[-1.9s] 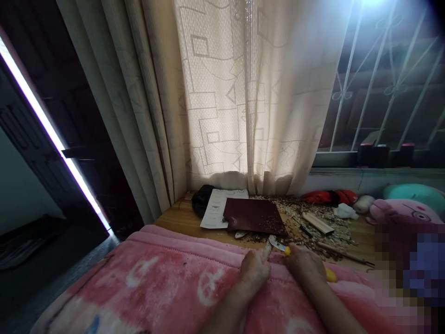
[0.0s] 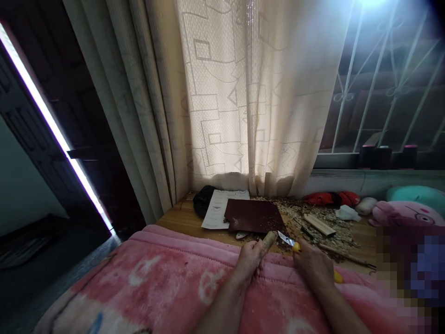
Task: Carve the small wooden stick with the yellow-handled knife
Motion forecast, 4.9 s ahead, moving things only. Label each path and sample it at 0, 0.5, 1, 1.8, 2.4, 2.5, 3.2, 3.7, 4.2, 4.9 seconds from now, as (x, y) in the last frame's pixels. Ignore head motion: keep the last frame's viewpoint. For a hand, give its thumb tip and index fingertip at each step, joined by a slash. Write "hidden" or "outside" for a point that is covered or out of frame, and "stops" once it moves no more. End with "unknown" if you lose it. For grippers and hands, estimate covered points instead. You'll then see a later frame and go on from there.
yellow-handled knife: (299, 249) (299, 248) (296, 249) (295, 251) (294, 251) (294, 250) (288, 257) (288, 258) (286, 263) (286, 263)
left hand: (262, 240)/(265, 252) (270, 256)/(266, 252) (257, 236)/(266, 252) (267, 243)/(271, 255) (286, 270)/(282, 253) (282, 268)/(278, 251) (278, 260)/(271, 246) (276, 262)/(268, 242) (272, 264)/(268, 241) (276, 262)/(268, 239)
right hand: (299, 250)/(298, 252) (298, 250)/(292, 238) (295, 249)/(288, 241) (294, 249)/(282, 232) (294, 249)/(281, 232) (294, 249)/(284, 233) (287, 258)/(288, 258) (287, 260)/(286, 259) (284, 262)/(283, 262) (283, 262)/(284, 261)

